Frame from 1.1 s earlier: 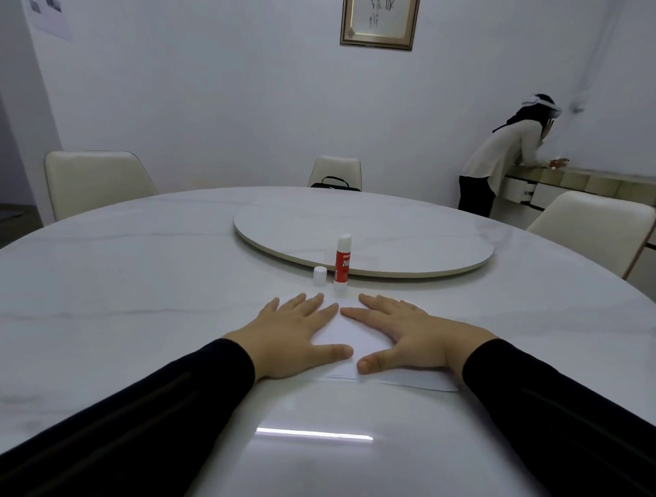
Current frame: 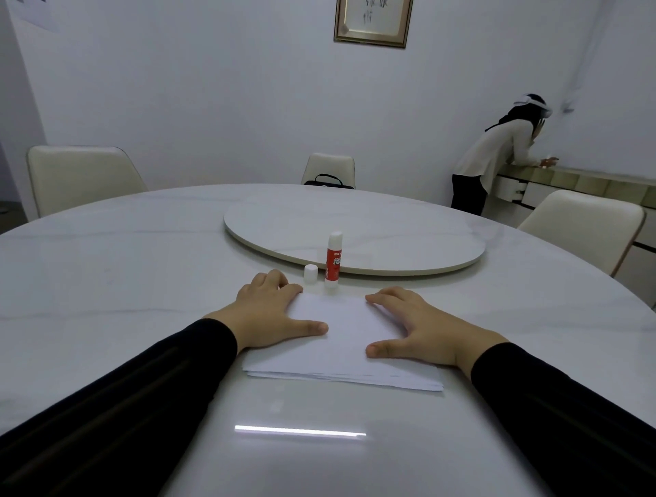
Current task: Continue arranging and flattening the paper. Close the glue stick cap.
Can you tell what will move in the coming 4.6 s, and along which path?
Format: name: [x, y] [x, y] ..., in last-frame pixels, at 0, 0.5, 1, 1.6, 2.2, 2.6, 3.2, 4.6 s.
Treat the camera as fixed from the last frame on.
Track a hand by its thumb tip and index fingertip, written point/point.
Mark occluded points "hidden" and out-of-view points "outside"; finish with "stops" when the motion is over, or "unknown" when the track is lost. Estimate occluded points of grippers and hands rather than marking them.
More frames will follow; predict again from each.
white paper sheets: [343, 336] [345, 335] [345, 336] [344, 337] [345, 337] [342, 338] [327, 325] [327, 325]
red and white glue stick: [333, 260] [333, 260] [333, 260] [333, 260] [333, 260] [333, 260] [333, 260] [329, 218]
left hand: [325, 324]/[304, 288] [321, 325]/[300, 276] [298, 269]/[271, 270] [286, 269]/[275, 265] [280, 265]/[283, 266] [334, 360]/[333, 307] [301, 266]/[300, 244] [330, 202]/[340, 205]
right hand: [365, 350]/[364, 295] [374, 341]/[371, 284] [384, 304]/[408, 283] [394, 307]/[412, 285] [392, 290]/[399, 275] [354, 364]/[348, 306] [351, 261]/[359, 252] [345, 234]/[316, 246]

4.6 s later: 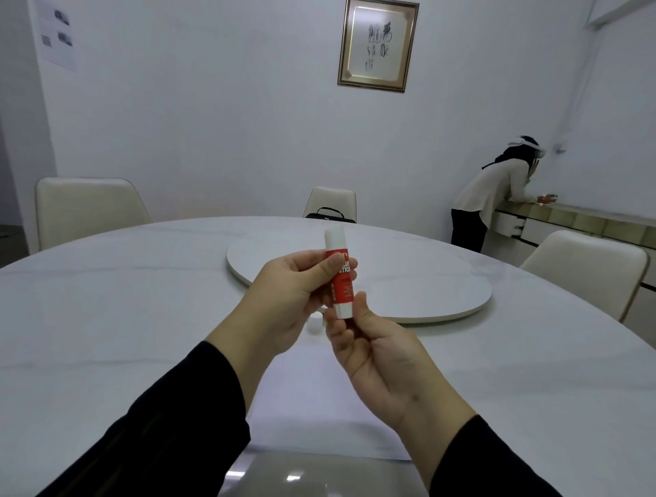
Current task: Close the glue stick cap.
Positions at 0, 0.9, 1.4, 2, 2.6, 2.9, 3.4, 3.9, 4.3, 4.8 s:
red and white glue stick: [340, 275] [340, 281] [342, 286] [333, 284] [305, 276] [298, 280] [321, 288] [336, 303] [331, 308] [335, 304]
small white glue stick cap: [315, 323] [315, 323] [315, 323] [315, 323] [315, 323] [313, 321] [375, 251] [352, 258] [341, 274] [342, 275]
left hand: [341, 258]/[350, 258] [333, 262]/[347, 261] [335, 263]/[346, 264] [329, 261]/[337, 262] [297, 247]/[314, 254] [294, 254]/[310, 263] [320, 274]/[337, 270] [334, 288]/[349, 287] [330, 290]/[343, 289] [335, 298]/[339, 295]
right hand: [356, 291]/[324, 300] [354, 298]/[333, 304] [328, 312]/[346, 304] [354, 295]/[330, 308] [355, 288]/[346, 283] [319, 320]/[308, 316] [376, 242]/[378, 234] [350, 254]/[352, 242] [345, 260]/[337, 260] [336, 280]/[339, 261]

